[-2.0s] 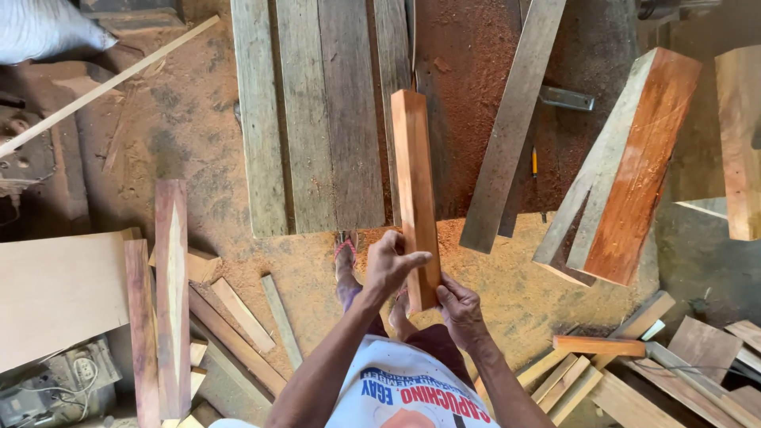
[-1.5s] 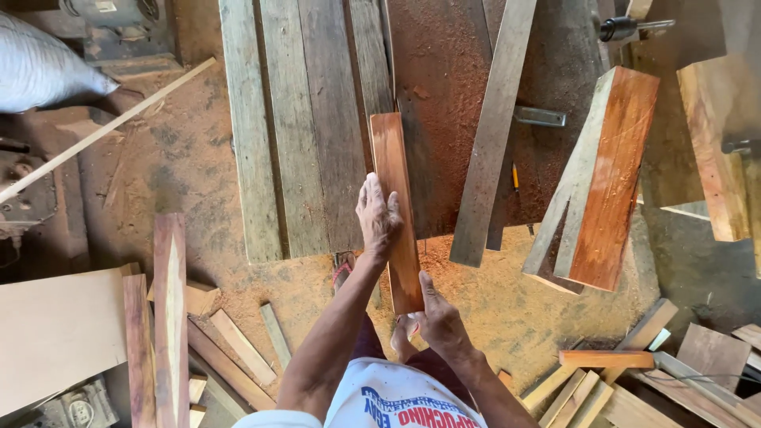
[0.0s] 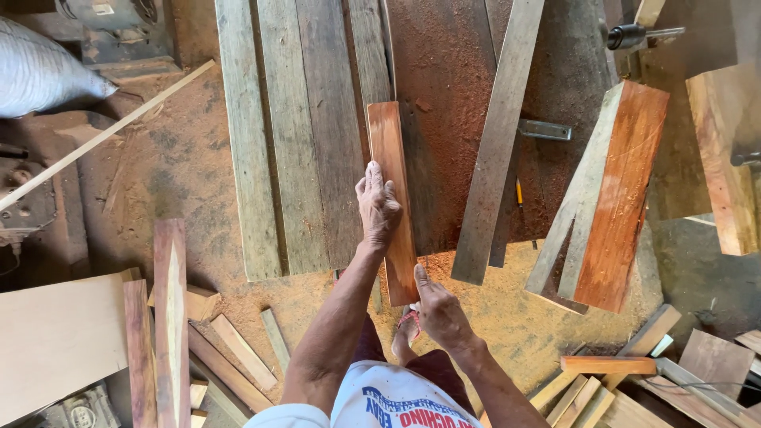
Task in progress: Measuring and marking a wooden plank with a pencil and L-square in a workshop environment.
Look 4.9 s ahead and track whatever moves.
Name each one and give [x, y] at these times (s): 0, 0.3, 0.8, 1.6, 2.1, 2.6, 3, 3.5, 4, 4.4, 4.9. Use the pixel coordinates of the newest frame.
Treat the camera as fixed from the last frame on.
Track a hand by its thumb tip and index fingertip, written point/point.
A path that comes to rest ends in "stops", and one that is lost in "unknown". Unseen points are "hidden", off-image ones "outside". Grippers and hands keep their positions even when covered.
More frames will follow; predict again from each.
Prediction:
narrow reddish wooden plank: [394, 202] [394, 199] [393, 193] [392, 180] [393, 184] [394, 184] [395, 178] [395, 173] [394, 166] stops
left hand: [388, 185]/[373, 165] [389, 181]/[372, 162] [388, 175]/[373, 154] [388, 164]/[374, 142] [388, 165]/[374, 142] [390, 168]/[375, 146] [391, 162]/[376, 140] [391, 156]/[377, 134] [390, 148]/[376, 126] stops
right hand: [427, 296]/[423, 262] [425, 295]/[423, 260] [428, 286]/[423, 254] [428, 274]/[423, 240] [430, 281]/[424, 248] [429, 282]/[426, 246] [432, 274]/[426, 241] [432, 265]/[425, 236] [426, 259]/[426, 226] stops

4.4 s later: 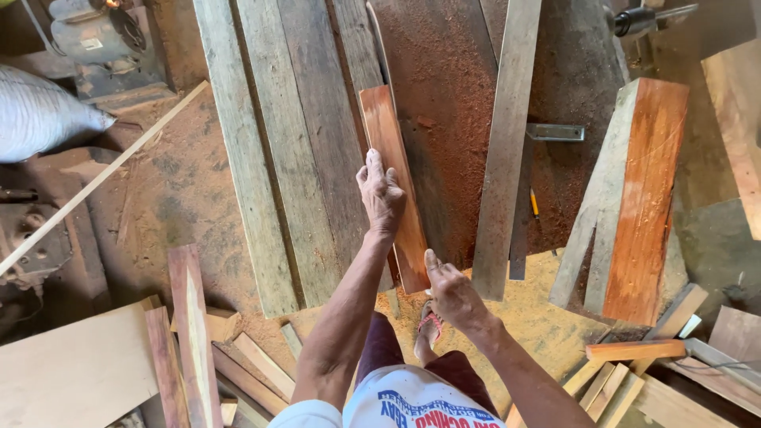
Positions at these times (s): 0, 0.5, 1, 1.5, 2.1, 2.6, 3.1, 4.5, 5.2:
narrow reddish wooden plank: [395, 188] [396, 189] [393, 181] [392, 175] [399, 209] [398, 206] [396, 191] [393, 163] [389, 154]
left hand: [389, 173]/[373, 152] [390, 171]/[372, 150] [388, 164]/[371, 142] [386, 157]/[370, 135] [394, 191]/[377, 172] [392, 187]/[375, 168] [390, 175]/[372, 155] [385, 145]/[369, 124] [384, 138]/[367, 115]
right hand: [444, 279]/[434, 249] [439, 278]/[433, 250] [441, 269]/[433, 241] [438, 266]/[432, 235] [447, 301]/[438, 268] [443, 290]/[437, 263] [439, 285]/[436, 252] [436, 257]/[431, 224] [435, 246]/[428, 213]

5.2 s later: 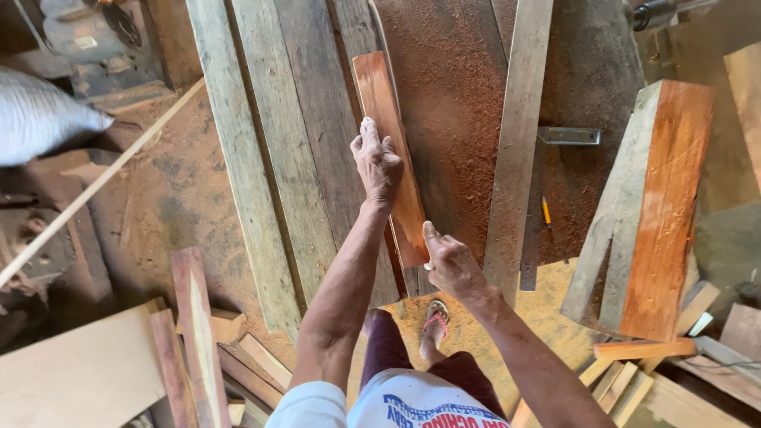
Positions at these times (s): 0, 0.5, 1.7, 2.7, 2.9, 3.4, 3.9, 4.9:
narrow reddish wooden plank: [391, 158] [394, 152] [385, 146] [380, 122] [383, 119] [389, 128] [389, 123] [387, 94]
left hand: [386, 141]/[368, 117] [394, 152]/[377, 121] [401, 244]/[393, 196] [394, 224]/[389, 175] [399, 223]/[392, 173] [402, 230]/[396, 181] [397, 224]/[395, 174] [394, 190]/[392, 144]
right hand: [437, 254]/[431, 220] [438, 252]/[433, 218] [430, 241]/[424, 205] [426, 214]/[421, 179] [428, 216]/[426, 181] [438, 369]/[438, 363] [464, 366]/[472, 370] [462, 358]/[467, 370]

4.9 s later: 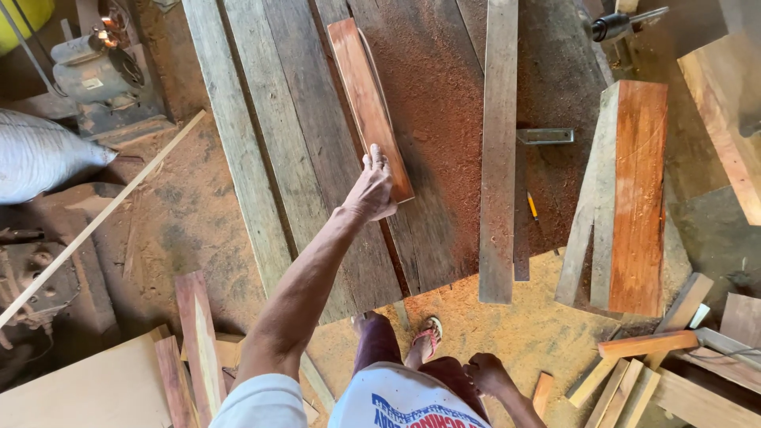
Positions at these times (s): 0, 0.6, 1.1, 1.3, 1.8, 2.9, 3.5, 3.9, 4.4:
narrow reddish wooden plank: [370, 111] [367, 100] [361, 91] [361, 87] [361, 77] [354, 64] [352, 48] [309, 1] [281, 61]
left hand: [383, 199]/[378, 156] [379, 189]/[376, 143] [376, 183]/[372, 137] [374, 179]/[370, 132] [375, 173]/[369, 126] [371, 157]/[363, 108] [367, 143]/[360, 94] [311, 83]/[300, 64] [289, 140]/[289, 144]

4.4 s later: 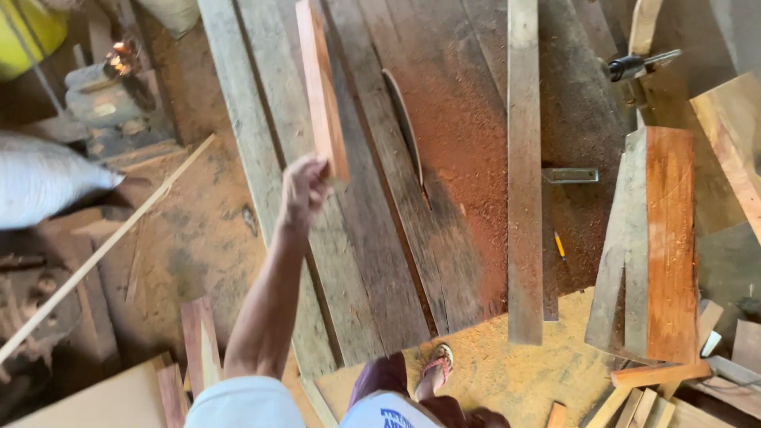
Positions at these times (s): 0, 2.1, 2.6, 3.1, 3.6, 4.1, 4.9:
narrow reddish wooden plank: [322, 90] outside [650, 420] [619, 365] stops
wide thick reddish wooden plank: [668, 244] [668, 244] [668, 244] [668, 244] [726, 351] [659, 379] [611, 394]
right hand: [469, 427]/[463, 425] outside outside [639, 383]/[712, 363] outside/[719, 426] outside outside

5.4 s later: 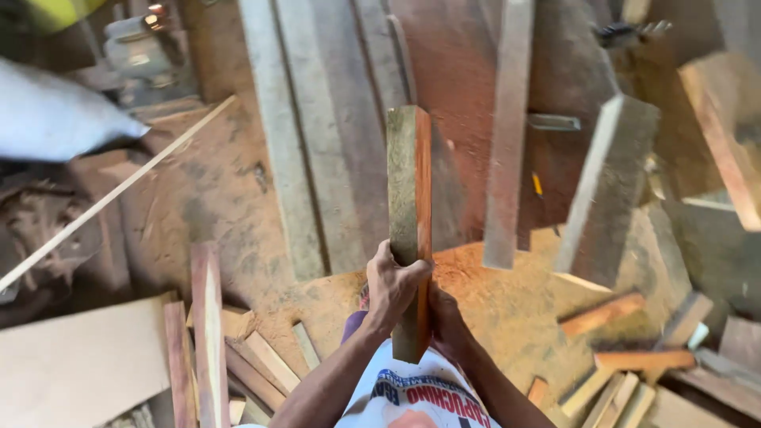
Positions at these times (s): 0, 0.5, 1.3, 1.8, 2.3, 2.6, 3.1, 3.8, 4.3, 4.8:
wide thick reddish wooden plank: [410, 229] [319, 192] [317, 198] [300, 209] [300, 215] [301, 219] [310, 216] [323, 213] [323, 233] [322, 232]
long narrow gray wooden board: [509, 128] [509, 128] [509, 128] [509, 128] [509, 128] [509, 128] [509, 128] [509, 128] [509, 128] [519, 107]
left hand: [424, 259]/[408, 248] [335, 230]/[330, 232] [337, 281]/[340, 296] [304, 289]/[325, 282] [305, 284]/[319, 278] [286, 282]/[326, 268] [320, 288]/[332, 284] [369, 275]/[304, 257] [344, 294]/[369, 285] [343, 273]/[361, 285]
right hand: [436, 285]/[408, 290] [361, 229]/[355, 247] [427, 318]/[422, 313] [564, 312]/[568, 305] [581, 283]/[584, 277] [573, 279]/[574, 270] [570, 274]/[573, 268] [538, 211]/[541, 211] [497, 258]/[519, 242] [514, 238]/[518, 241]

